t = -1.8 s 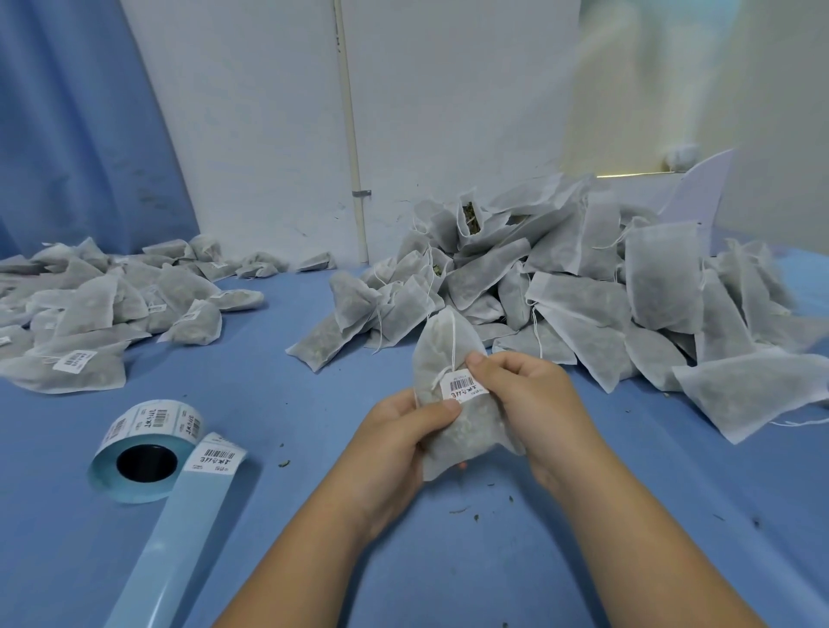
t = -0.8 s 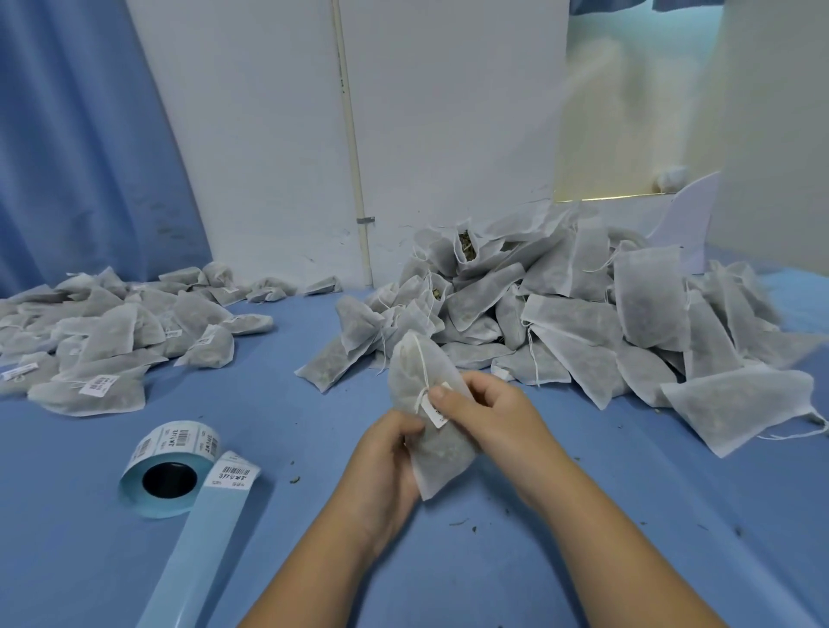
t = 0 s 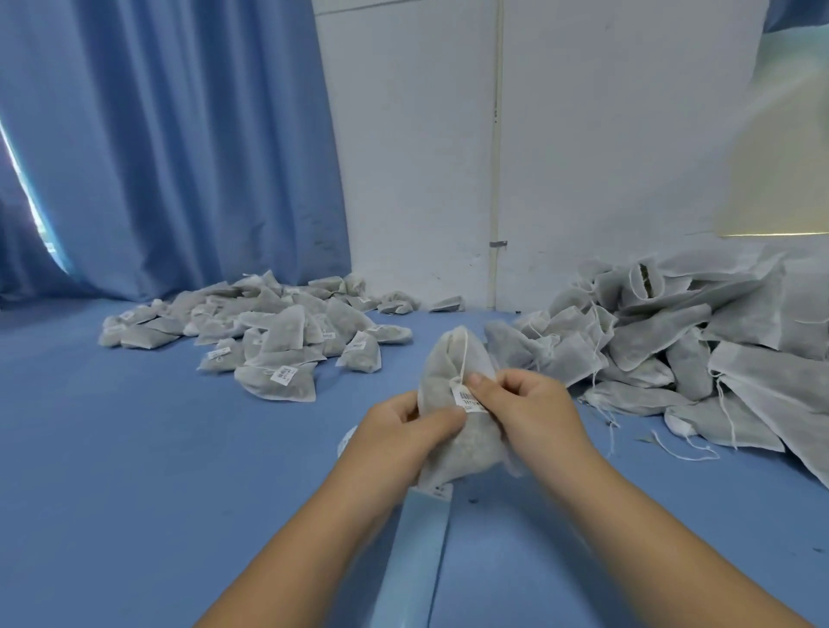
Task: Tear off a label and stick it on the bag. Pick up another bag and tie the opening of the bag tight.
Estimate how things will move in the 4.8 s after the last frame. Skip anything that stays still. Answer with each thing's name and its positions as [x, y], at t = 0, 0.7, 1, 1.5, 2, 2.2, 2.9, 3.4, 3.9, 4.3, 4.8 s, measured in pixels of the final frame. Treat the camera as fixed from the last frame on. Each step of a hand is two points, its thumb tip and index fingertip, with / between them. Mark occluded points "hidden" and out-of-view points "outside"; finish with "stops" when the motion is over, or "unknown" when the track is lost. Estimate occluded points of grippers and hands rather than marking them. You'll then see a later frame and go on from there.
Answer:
white drawstring herb bag: [461, 407] [292, 312] [287, 345] stops
white drawstring herb bag: [570, 360] [570, 360] [570, 360] [570, 360] [570, 360] [570, 360] [561, 367] [600, 376] [627, 414] [603, 414] [638, 447]
left hand: [465, 419]/[471, 413] [305, 312]/[304, 318] [311, 356]/[316, 354] [381, 351]/[401, 348] [614, 433]/[636, 430] [578, 443]/[596, 435] [570, 432]/[583, 423] [569, 416]/[574, 397] [703, 466]/[624, 372] [612, 439]/[611, 386] [629, 468]/[650, 457]
right hand: [467, 375]/[481, 412] [401, 367]/[394, 381] [416, 393]/[411, 408] [507, 427]/[501, 443] [640, 457]/[625, 466] [646, 451]/[638, 462] [583, 386]/[590, 381] [624, 379]/[612, 384] [661, 410]/[651, 413] [663, 426]/[650, 438] [778, 359]/outside

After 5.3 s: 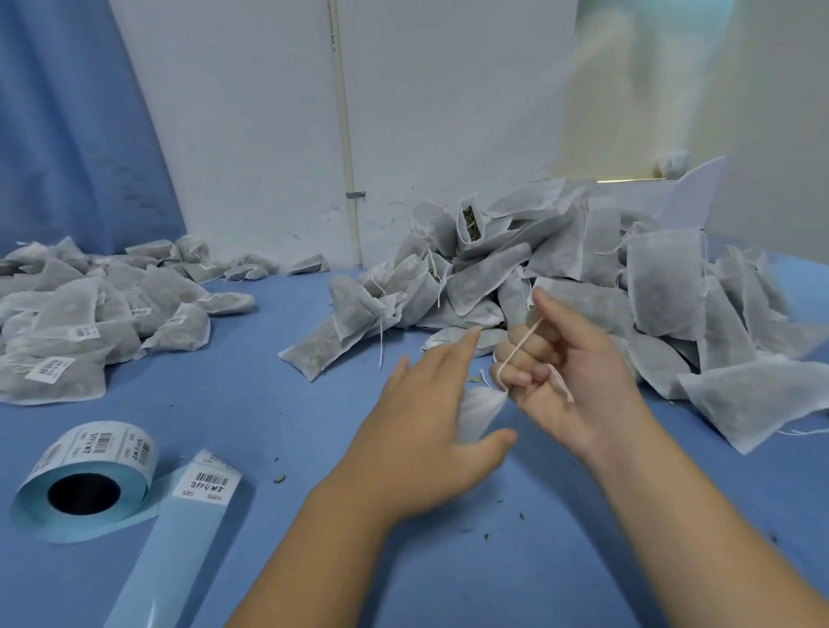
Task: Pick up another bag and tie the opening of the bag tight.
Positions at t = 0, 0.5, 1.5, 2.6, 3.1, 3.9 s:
white drawstring herb bag: [474, 412] [456, 435] [416, 487] [445, 519] [434, 520] [418, 529]
left hand: [516, 433]/[482, 324] [516, 362]/[525, 372] [435, 341]/[449, 317] [441, 345]/[450, 371] [449, 357]/[450, 389] [469, 368]/[467, 396]
right hand: [526, 291]/[566, 341] [523, 295]/[561, 334] [484, 327]/[502, 369] [480, 351]/[476, 350] [450, 374]/[445, 385] [472, 393]/[482, 403]

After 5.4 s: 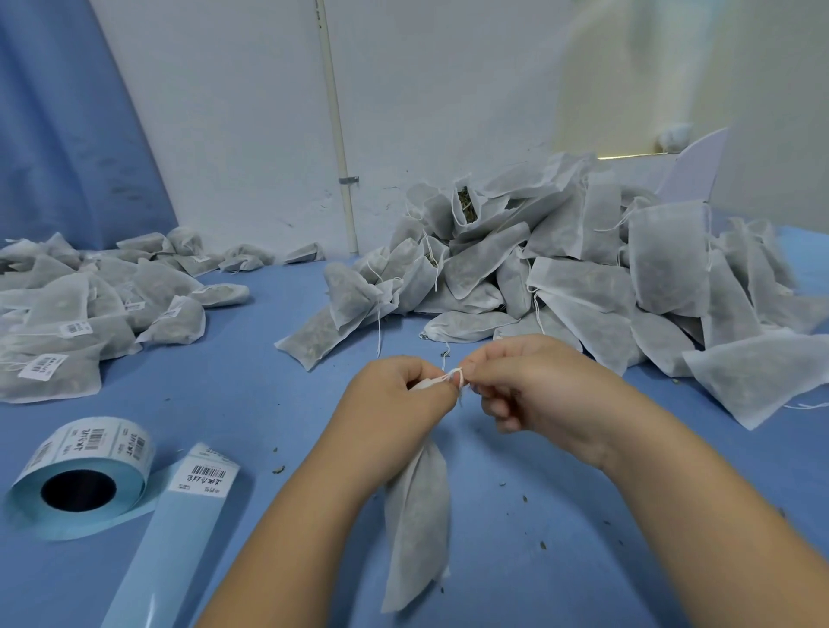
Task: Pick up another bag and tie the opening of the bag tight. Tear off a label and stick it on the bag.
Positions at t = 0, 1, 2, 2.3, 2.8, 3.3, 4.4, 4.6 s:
white drawstring herb bag: [417, 511] [404, 504] [372, 491] [376, 483] [401, 417] [406, 374] [146, 363] [32, 341]
left hand: [459, 372]/[448, 405] [466, 379]/[461, 394] [418, 377]/[417, 395] [417, 406]/[404, 424] [376, 360]/[393, 373] [412, 363]/[431, 365] [164, 381]/[194, 362] [42, 361]/[62, 343]
right hand: [459, 378]/[458, 387] [449, 364]/[453, 372] [493, 351]/[484, 354] [505, 335]/[492, 330] [430, 408]/[412, 406] [433, 393]/[409, 382] [217, 384]/[155, 376] [197, 384]/[161, 374]

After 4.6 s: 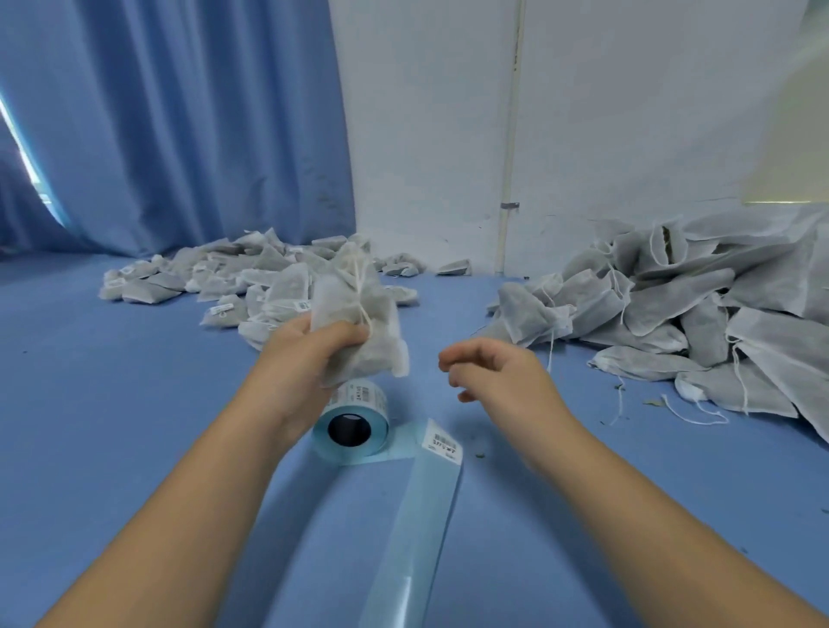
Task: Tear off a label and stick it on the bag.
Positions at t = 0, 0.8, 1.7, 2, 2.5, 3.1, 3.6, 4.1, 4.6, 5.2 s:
white drawstring herb bag: [358, 317] [295, 330] [322, 356] [328, 356] [320, 357] [363, 365] [354, 328] [372, 410] [389, 430] [389, 426]
roll of barcode labels on blue backing: [351, 422] [368, 400] [387, 392] [388, 395] [388, 395] [408, 395] [380, 391] [408, 391] [385, 393] [385, 393]
white barcode label: [443, 445] [443, 445] [443, 445] hidden hidden hidden [359, 475] [406, 461] [432, 439] [420, 433]
left hand: [362, 333]/[372, 322] [305, 343]/[309, 335] [328, 364]/[334, 356] [334, 362]/[340, 355] [327, 364]/[334, 353] [368, 379]/[389, 365] [361, 342]/[373, 326] [372, 427]/[392, 411] [409, 449]/[419, 452] [415, 451]/[421, 448]
right hand: [451, 371]/[438, 358] [380, 391]/[387, 397] [410, 365]/[435, 379] [389, 445]/[409, 413] [453, 461]/[429, 454] [381, 438]/[378, 452] [381, 433]/[367, 427] [434, 405]/[425, 392] [456, 394]/[448, 389] [408, 446]/[415, 439]

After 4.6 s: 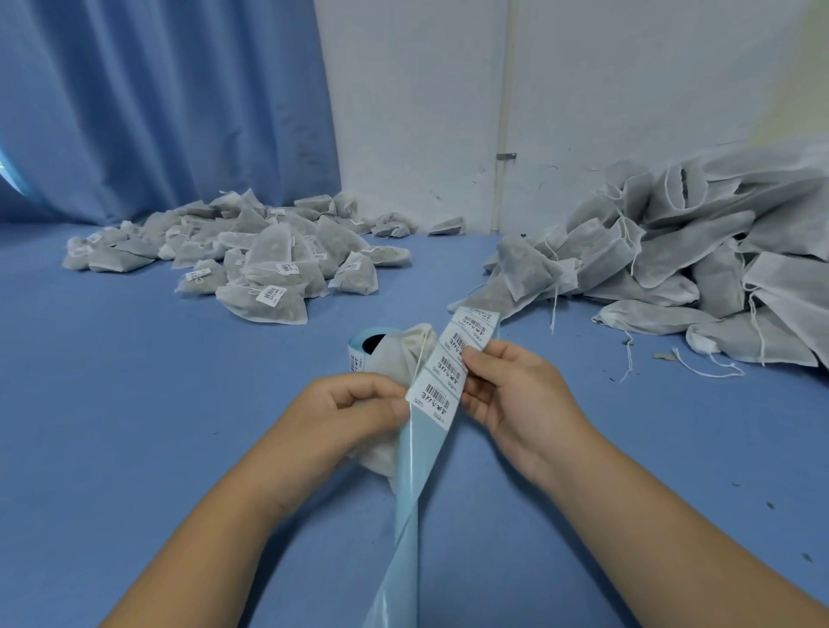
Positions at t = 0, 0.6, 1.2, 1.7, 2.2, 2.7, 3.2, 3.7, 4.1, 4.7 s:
white drawstring herb bag: [386, 392] [386, 389] [394, 413] [379, 426] [331, 465] [310, 313] [645, 335] [654, 373] [662, 376] [684, 385]
white barcode label: [434, 401] [421, 396] [424, 420] [434, 405] [508, 352] [599, 359] [775, 336] [761, 342] [783, 331] [779, 353]
left hand: [409, 412]/[421, 416] [416, 415]/[423, 412] [420, 435]/[426, 429] [411, 431]/[406, 436] [354, 438]/[353, 465] [299, 302]/[329, 319] [639, 319]/[651, 335] [654, 362]/[642, 381] [651, 351]/[634, 377] [714, 369]/[679, 382]
right hand: [458, 352]/[450, 347] [408, 410]/[416, 402] [419, 424]/[421, 433] [449, 399]/[442, 414] [519, 340]/[525, 353] [598, 351]/[602, 357] [768, 333]/[776, 336] [747, 345]/[751, 351] [761, 338]/[769, 344] [740, 350]/[761, 358]

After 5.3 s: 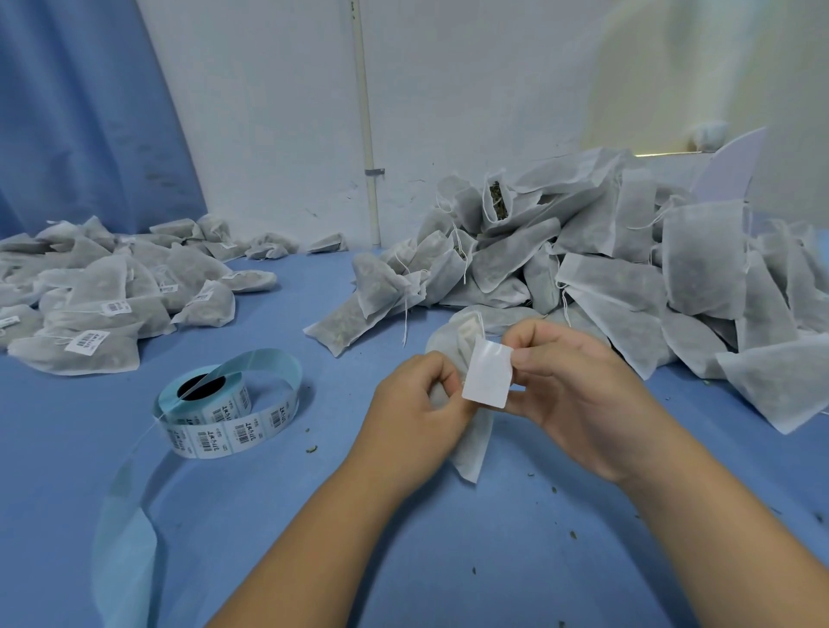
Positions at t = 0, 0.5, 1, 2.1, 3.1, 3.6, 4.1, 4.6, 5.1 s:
white drawstring herb bag: [464, 395] [456, 381] [445, 369] [437, 364] [453, 386] [460, 399] [339, 359] [181, 310] hidden
white barcode label: [488, 374] [518, 337] [503, 346] hidden [458, 373] [463, 386] [348, 343] [191, 292] hidden
left hand: [482, 380]/[462, 391] [452, 386]/[438, 394] [450, 381]/[442, 347] [458, 358]/[459, 361] [439, 339]/[451, 358] [473, 400]/[466, 381] [339, 349]/[352, 353] [124, 344]/[142, 347] [136, 314]/[147, 311]
right hand: [505, 362]/[504, 367] [539, 333]/[540, 343] [516, 354]/[521, 361] [471, 393]/[441, 376] [455, 377]/[453, 371] [471, 362]/[471, 392] [356, 381]/[354, 387] [209, 325]/[203, 326] [219, 303]/[220, 306]

